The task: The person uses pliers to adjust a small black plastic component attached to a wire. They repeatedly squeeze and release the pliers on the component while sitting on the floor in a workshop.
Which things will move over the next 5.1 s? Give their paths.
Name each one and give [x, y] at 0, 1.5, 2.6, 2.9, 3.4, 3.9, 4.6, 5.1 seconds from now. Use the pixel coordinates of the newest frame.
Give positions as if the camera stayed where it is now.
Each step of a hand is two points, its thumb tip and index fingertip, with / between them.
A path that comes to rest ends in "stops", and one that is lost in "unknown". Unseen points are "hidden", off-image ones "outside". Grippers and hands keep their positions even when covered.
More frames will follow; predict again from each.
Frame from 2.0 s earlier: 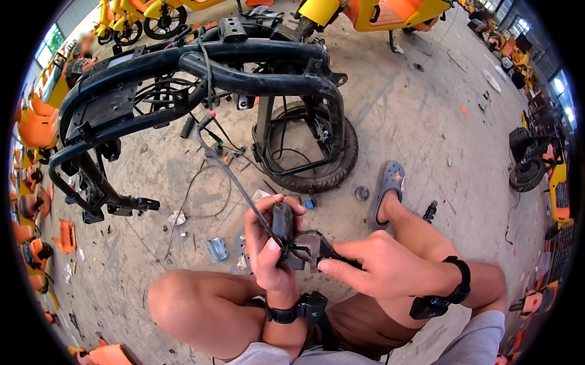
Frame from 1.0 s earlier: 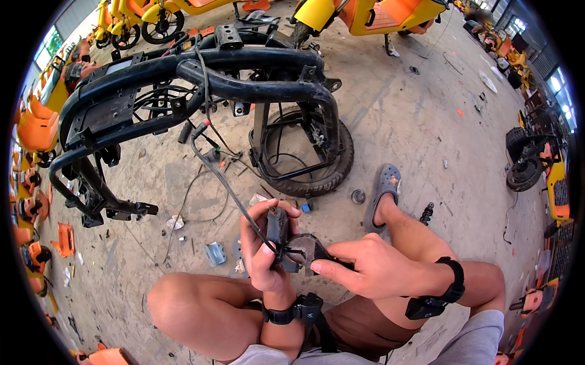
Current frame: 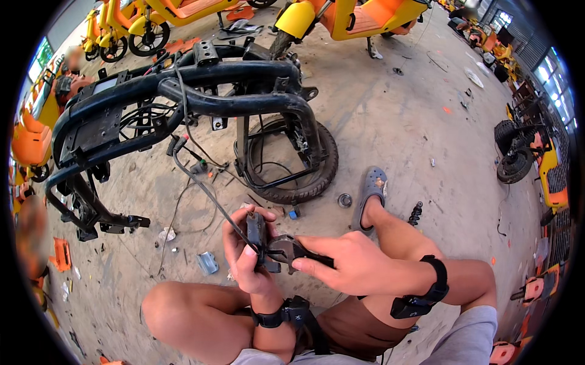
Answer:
black brake lever assembly with cable: [257, 235] [266, 235] [266, 214] [257, 203] [275, 200] [269, 197] [279, 202] [276, 203]
adjustable wrench with black handle: [311, 256] [326, 252] [332, 236] [323, 229] [334, 230] [327, 226] [334, 229] [332, 227]
left hand: [251, 250]/[246, 204] [249, 245]/[258, 200] [232, 214]/[263, 186] [227, 212]/[246, 204] [245, 217]/[260, 215] [244, 216]/[261, 209] [256, 223]/[275, 220] [251, 224]/[272, 224]
right hand: [301, 264]/[296, 241] [317, 260]/[311, 248] [308, 260]/[314, 242] [305, 249]/[312, 229] [324, 246]/[325, 213] [317, 242]/[319, 208] [323, 244]/[325, 215] [323, 243]/[322, 214]

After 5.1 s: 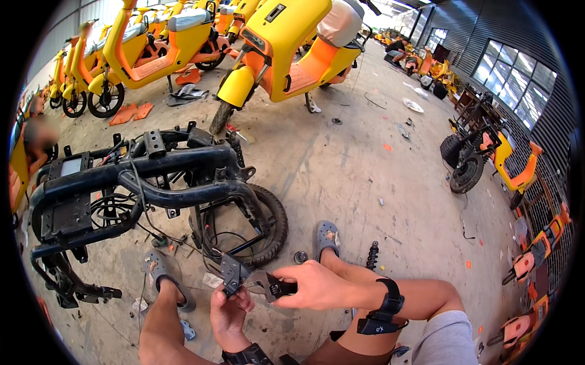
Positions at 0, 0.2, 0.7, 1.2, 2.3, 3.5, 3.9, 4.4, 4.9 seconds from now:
black brake lever assembly with cable: [232, 274] [227, 271] [229, 276] [224, 274] [236, 273] [246, 275] [242, 275] [246, 274] [239, 270]
adjustable wrench with black handle: [284, 288] [278, 284] [278, 288] [280, 275] [283, 281] [283, 282] [280, 283] [289, 281] [289, 286]
left hand: [214, 294]/[233, 292] [213, 290]/[231, 288] [215, 297]/[235, 290] [213, 287]/[234, 279] [264, 293]/[242, 283] [270, 294]/[245, 287] [267, 297]/[249, 294] [268, 296]/[248, 288] [262, 293]/[241, 285]
right hand: [279, 303]/[274, 278] [274, 297]/[271, 275] [273, 302]/[271, 279] [271, 291]/[273, 261] [279, 293]/[273, 266] [287, 291]/[277, 270] [292, 290]/[272, 275] [291, 285]/[282, 268] [283, 291]/[277, 279]

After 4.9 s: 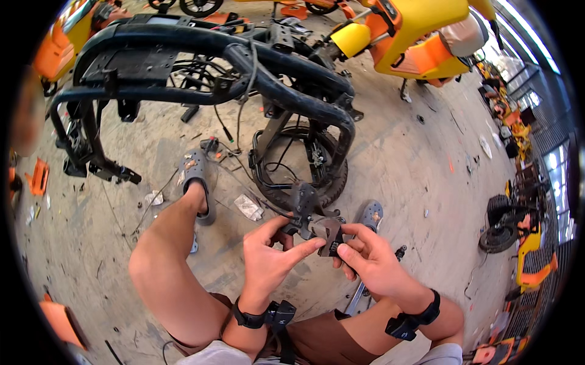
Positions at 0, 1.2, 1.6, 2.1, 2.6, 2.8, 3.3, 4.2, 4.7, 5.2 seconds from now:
black brake lever assembly with cable: [304, 205] [313, 219] [313, 221] [312, 218] [309, 217] [311, 216] [309, 218] [308, 219] [311, 225] [310, 219]
left hand: [318, 240]/[296, 222] [323, 251]/[304, 220] [321, 255]/[305, 221] [319, 257]/[303, 220] [318, 254]/[299, 224] [318, 254]/[299, 226] [317, 254]/[299, 222] [317, 255]/[296, 235] [316, 262]/[299, 238] [318, 257]/[300, 233]
right hand: [340, 247]/[334, 233] [345, 255]/[340, 240] [341, 255]/[330, 250] [339, 256]/[329, 249] [336, 255]/[331, 243] [336, 255]/[333, 239] [337, 253]/[333, 245] [337, 259]/[340, 230] [357, 264]/[340, 236] [354, 257]/[349, 235]

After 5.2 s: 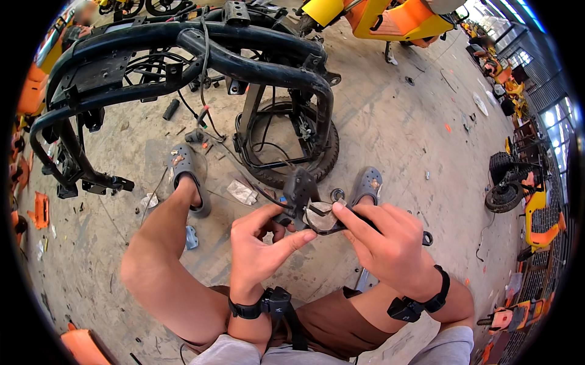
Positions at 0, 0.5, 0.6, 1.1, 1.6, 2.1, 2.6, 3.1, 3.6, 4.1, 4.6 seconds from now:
black brake lever assembly with cable: [299, 194] [299, 193] [298, 193] [298, 195] [300, 195] [299, 199] [288, 187] [292, 186] [292, 186] [296, 187] [292, 192]
adjustable wrench with black handle: [349, 221] [348, 229] [347, 229] [343, 229] [343, 226] [337, 224] [351, 217] [339, 227] [338, 228] [338, 226] [333, 221]
left hand: [313, 234]/[290, 212] [317, 234]/[288, 206] [318, 234]/[288, 207] [313, 232]/[290, 196] [315, 233]/[289, 204] [308, 234]/[291, 218] [304, 221]/[280, 199] [308, 223]/[281, 195] [307, 226]/[281, 193] [310, 224]/[285, 190] [306, 230]/[283, 203]
right hand: [352, 231]/[341, 207] [341, 227]/[335, 234] [341, 225]/[333, 231] [337, 227]/[330, 233] [334, 234]/[336, 212] [346, 234]/[334, 209] [344, 222]/[338, 208] [338, 221]/[327, 217] [339, 230]/[324, 207] [336, 235]/[329, 209] [345, 234]/[330, 205]

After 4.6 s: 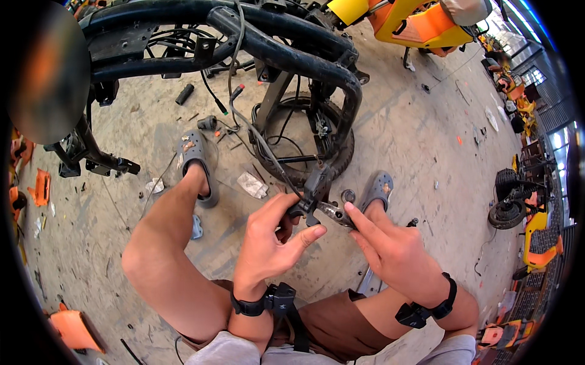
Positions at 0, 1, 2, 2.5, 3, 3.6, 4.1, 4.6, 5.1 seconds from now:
black brake lever assembly with cable: [314, 190] [303, 182] [309, 189] [312, 187] [317, 200] [308, 186] stops
adjustable wrench with black handle: [353, 223] [374, 221] [357, 230] [357, 230] [365, 227] [371, 222] [366, 229] [362, 231] [360, 231]
left hand: [326, 231]/[303, 200] [321, 228]/[293, 191] [323, 227]/[301, 183] [323, 232]/[296, 198] [324, 243]/[302, 210] [320, 232]/[295, 198] [327, 230]/[301, 191] [326, 230]/[303, 188] [326, 229]/[297, 195]
right hand: [363, 237]/[353, 206] [373, 231]/[365, 209] [358, 238]/[344, 225] [355, 242]/[352, 219] [382, 242]/[365, 219] [379, 232]/[370, 211] [364, 238]/[360, 219] [361, 241]/[355, 222] [364, 242]/[359, 221]

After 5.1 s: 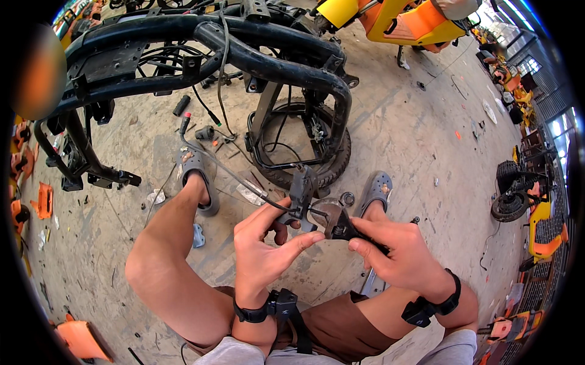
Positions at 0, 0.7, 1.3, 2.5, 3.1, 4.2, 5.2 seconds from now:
left hand: [319, 233]/[291, 201] [320, 233]/[293, 205] [322, 233]/[299, 201] [317, 240]/[296, 214] [315, 233]/[291, 203] [319, 234]/[293, 202] [310, 246]/[289, 216]

